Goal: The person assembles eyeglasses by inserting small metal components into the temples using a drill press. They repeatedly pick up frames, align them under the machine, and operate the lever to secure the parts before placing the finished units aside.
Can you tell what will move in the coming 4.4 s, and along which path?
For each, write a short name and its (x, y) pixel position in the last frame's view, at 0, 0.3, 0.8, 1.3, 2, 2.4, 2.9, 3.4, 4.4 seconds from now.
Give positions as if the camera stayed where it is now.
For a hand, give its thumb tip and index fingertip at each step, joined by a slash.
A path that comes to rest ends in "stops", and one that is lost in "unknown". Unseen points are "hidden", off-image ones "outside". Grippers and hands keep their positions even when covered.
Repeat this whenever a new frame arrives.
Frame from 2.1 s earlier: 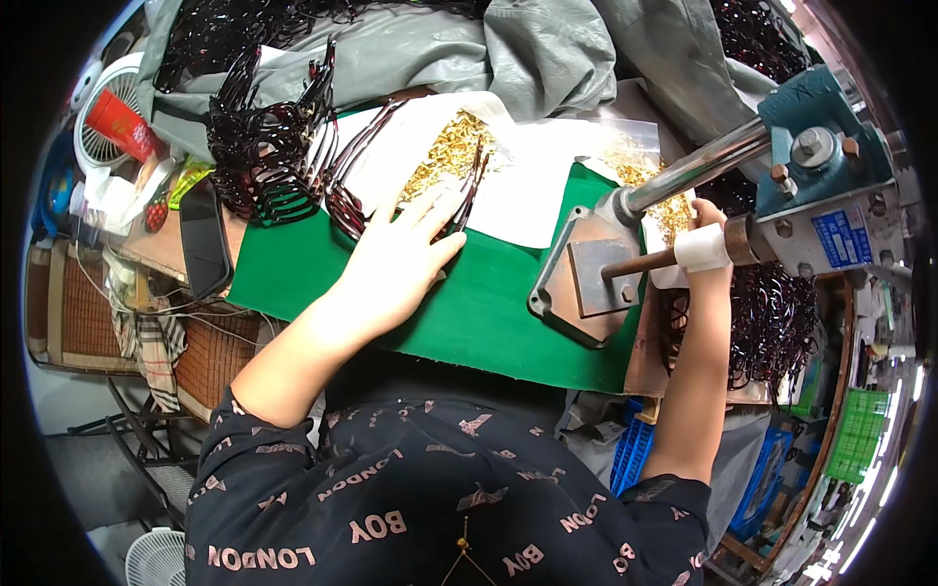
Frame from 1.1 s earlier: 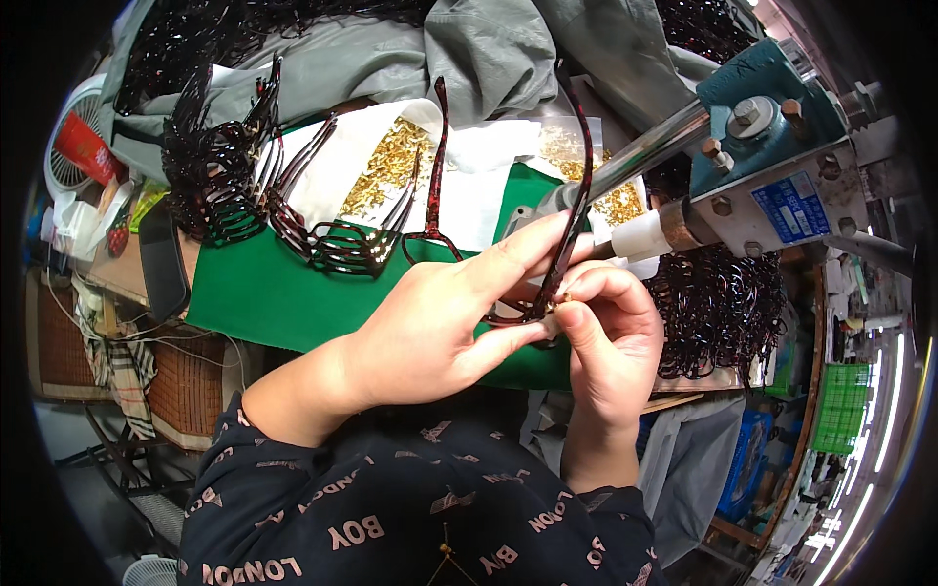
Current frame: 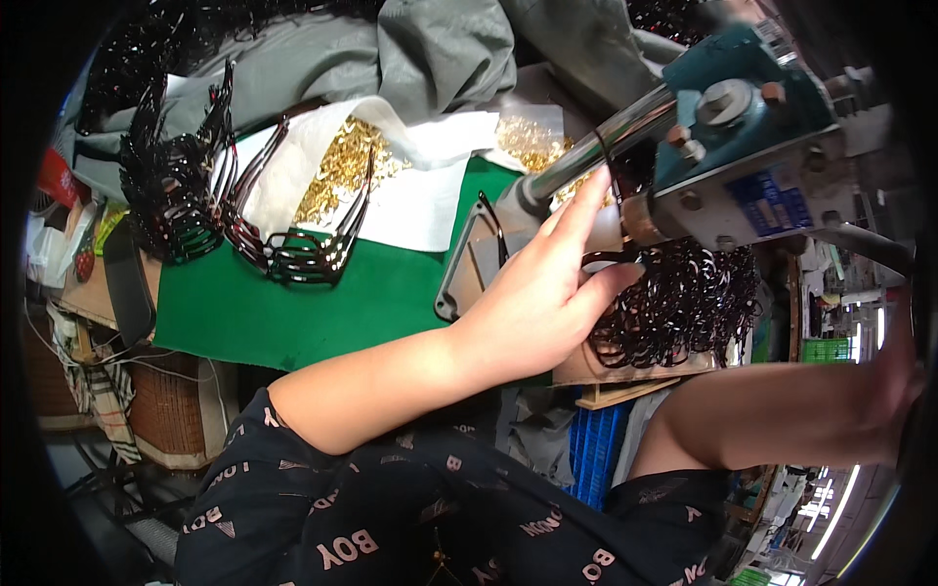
dark red tortoiseshell eyeglass frame: (586, 256) (566, 256) (308, 298) (321, 300) (300, 287) (300, 287) hidden hidden hidden
dark red tortoiseshell eyeglass frame: hidden hidden hidden hidden hidden (200, 229) (318, 263) (438, 273) (592, 253)
metal press lever with red knob: (859, 290) (845, 330) (886, 253) stops
small gold metal component: hidden hidden hidden hidden hidden (407, 172) (433, 212) (494, 305) (609, 255)
left hand: (628, 281)/(605, 183) (623, 270)/(593, 176) (364, 335)/(354, 295) (369, 321)/(373, 298) outside (157, 284)/(189, 160) (353, 325)/(353, 222) (480, 345)/(487, 252) (622, 291)/(615, 190)

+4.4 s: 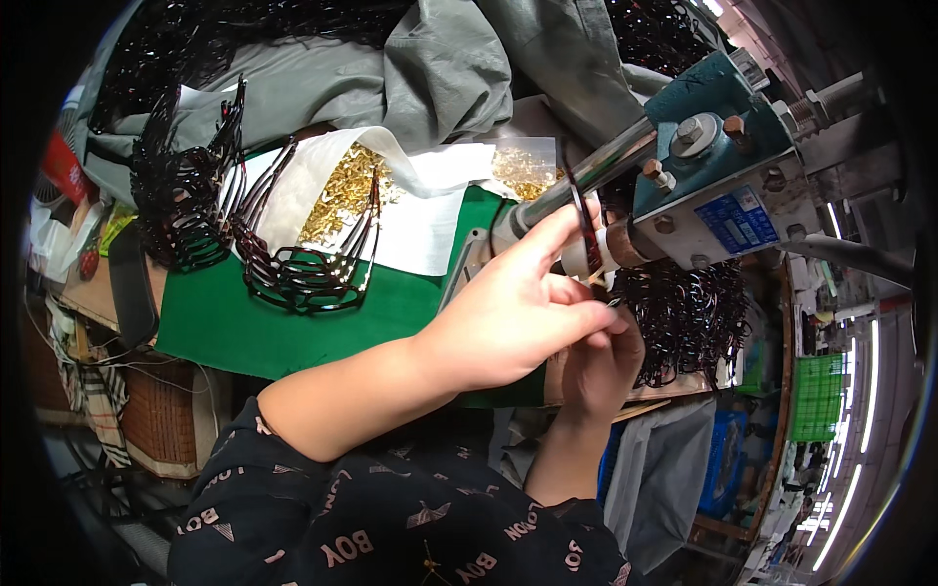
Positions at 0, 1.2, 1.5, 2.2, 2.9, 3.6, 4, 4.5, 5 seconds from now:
dark red tortoiseshell eyeglass frame: (579, 278) (343, 294) (350, 281) (262, 275) (389, 365) (445, 296) (452, 288) (459, 293) (533, 298)
small gold metal component: hidden hidden hidden (585, 250) (581, 336) (506, 361) (505, 350) (497, 361) (571, 303)
left hand: (606, 314)/(603, 221) (297, 212)/(299, 165) (312, 275)/(350, 214) (292, 346)/(287, 159) (352, 282)/(455, 240) (485, 368)/(513, 260) (498, 362)/(516, 262) (494, 372)/(525, 273) (576, 334)/(561, 222)
right hand: (593, 313)/(591, 296) (556, 226)/(559, 219) (553, 231)/(552, 227) (590, 265)/(593, 254) (582, 350)/(597, 333) (522, 370)/(525, 339) (516, 365)/(524, 337) (510, 366)/(511, 354) (591, 320)/(593, 314)

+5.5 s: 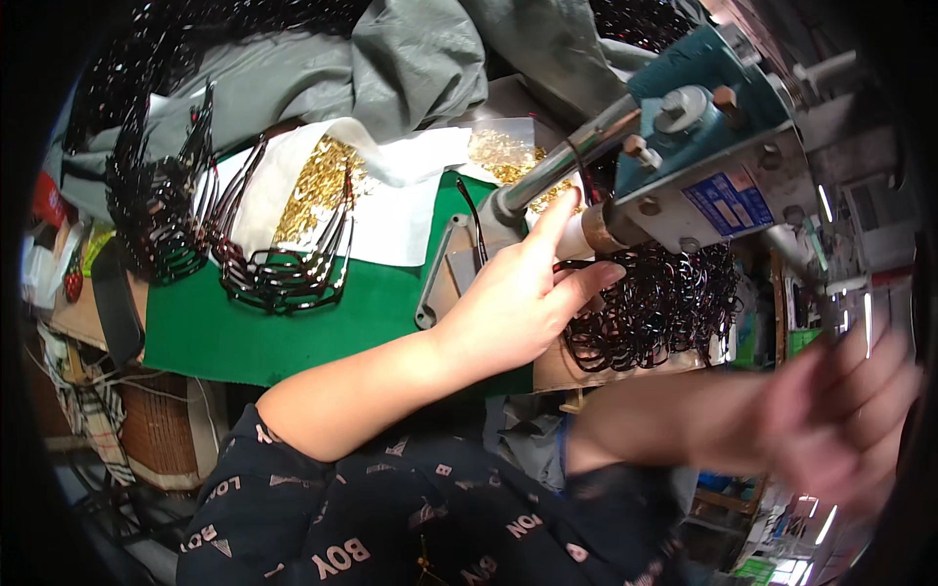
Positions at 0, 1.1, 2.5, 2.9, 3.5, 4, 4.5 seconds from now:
dark red tortoiseshell eyeglass frame: (567, 264) (312, 286) hidden hidden hidden hidden hidden
dark red tortoiseshell eyeglass frame: hidden hidden (78, 321) (176, 280) (369, 296) (392, 295) (384, 312)
small nested stack of eyeglass frames: (281, 274) (235, 280) (165, 260) stops
metal press lever with red knob: (821, 300) (824, 236) stops
small gold metal component: hidden hidden hidden hidden (423, 321) (443, 329) (436, 343)
left hand: (606, 282)/(585, 198) (294, 306)/(300, 278) (91, 121)/(105, 73) (154, 310)/(191, 165) (411, 342)/(420, 281) (421, 349)/(457, 264) (429, 367)/(462, 279)

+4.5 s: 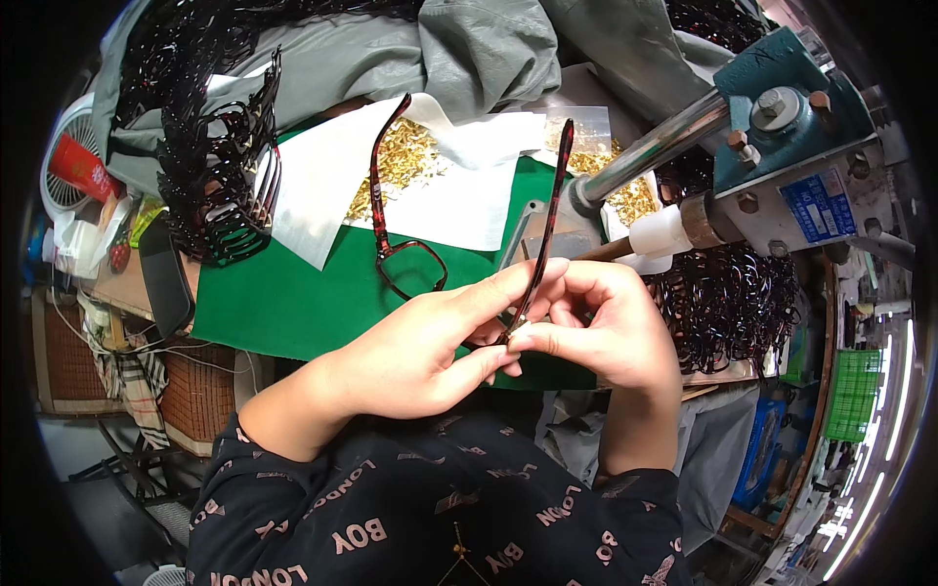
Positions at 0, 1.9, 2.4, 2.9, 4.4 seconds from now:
dark red tortoiseshell eyeglass frame: (462, 293) (632, 272) (623, 272) (409, 252) (480, 326)
metal press lever with red knob: (885, 249) hidden (866, 332) hidden hidden
left hand: (505, 353)/(547, 263) (672, 297)/(669, 227) (661, 307)/(659, 230) (385, 235)/(400, 177) (512, 383)/(526, 271)

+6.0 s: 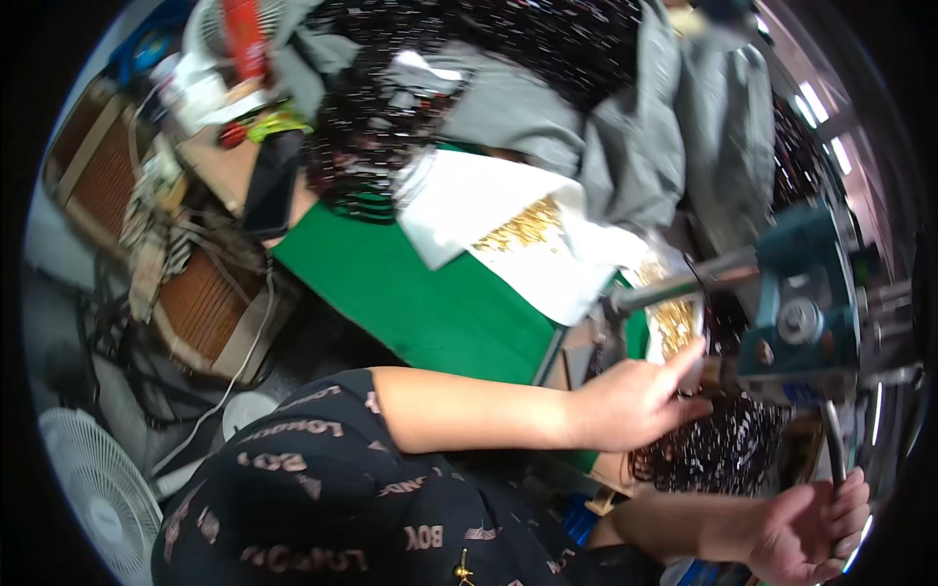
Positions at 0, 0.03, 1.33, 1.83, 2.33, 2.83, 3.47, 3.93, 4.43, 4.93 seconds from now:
dark red tortoiseshell eyeglass frame: (674, 366) (666, 368) (446, 257) stops
dark red tortoiseshell eyeglass frame: hidden hidden hidden (279, 150) (496, 234) (561, 328) (598, 358) (663, 381) (677, 390) (609, 339)
metal press lever with red knob: (837, 454) (843, 458) hidden (879, 414) (879, 414) (879, 414) (879, 414) (879, 414) (868, 425) (814, 354)
small gold metal component: hidden hidden hidden (535, 255) (551, 305) (575, 391) (640, 394) (681, 394) hidden hidden
left hand: (696, 416)/(699, 338) (693, 418)/(698, 336) outside (251, 37)/outside (531, 310)/(565, 227) (575, 392)/(616, 358) (598, 421)/(636, 376) (686, 417)/(705, 351) (704, 405)/(721, 365) (610, 302)/(632, 272)

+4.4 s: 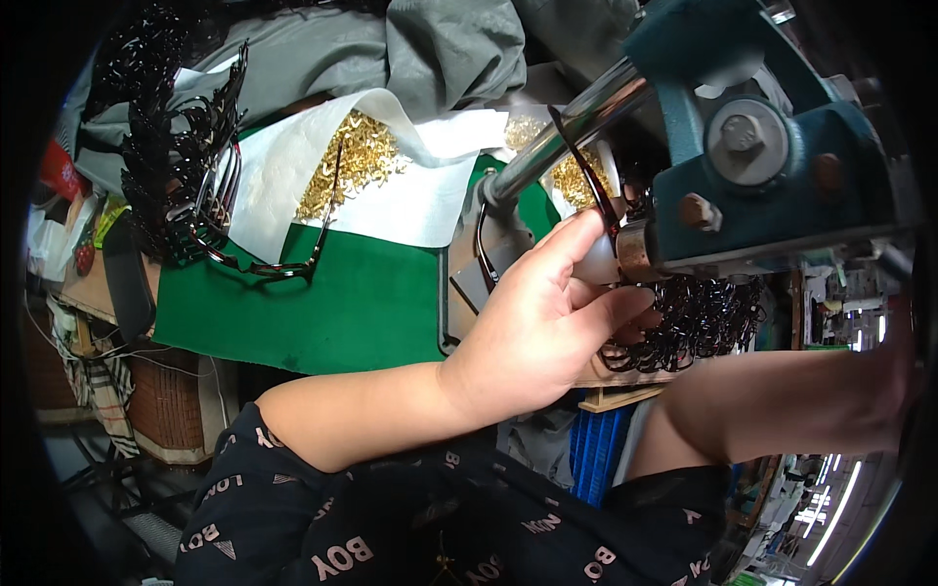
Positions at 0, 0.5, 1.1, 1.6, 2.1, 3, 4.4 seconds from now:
dark red tortoiseshell eyeglass frame: (594, 278) (454, 261) (355, 247) (351, 193) (383, 204) (376, 211) (381, 296)
metal press lever with red knob: (901, 278) (780, 170) stops
left hand: (640, 289)/(645, 221) (415, 220)/(454, 156) (384, 292)/(395, 240) (374, 245)/(388, 198) (395, 224)/(411, 155) (389, 206)/(402, 148) (394, 355)/(374, 266)

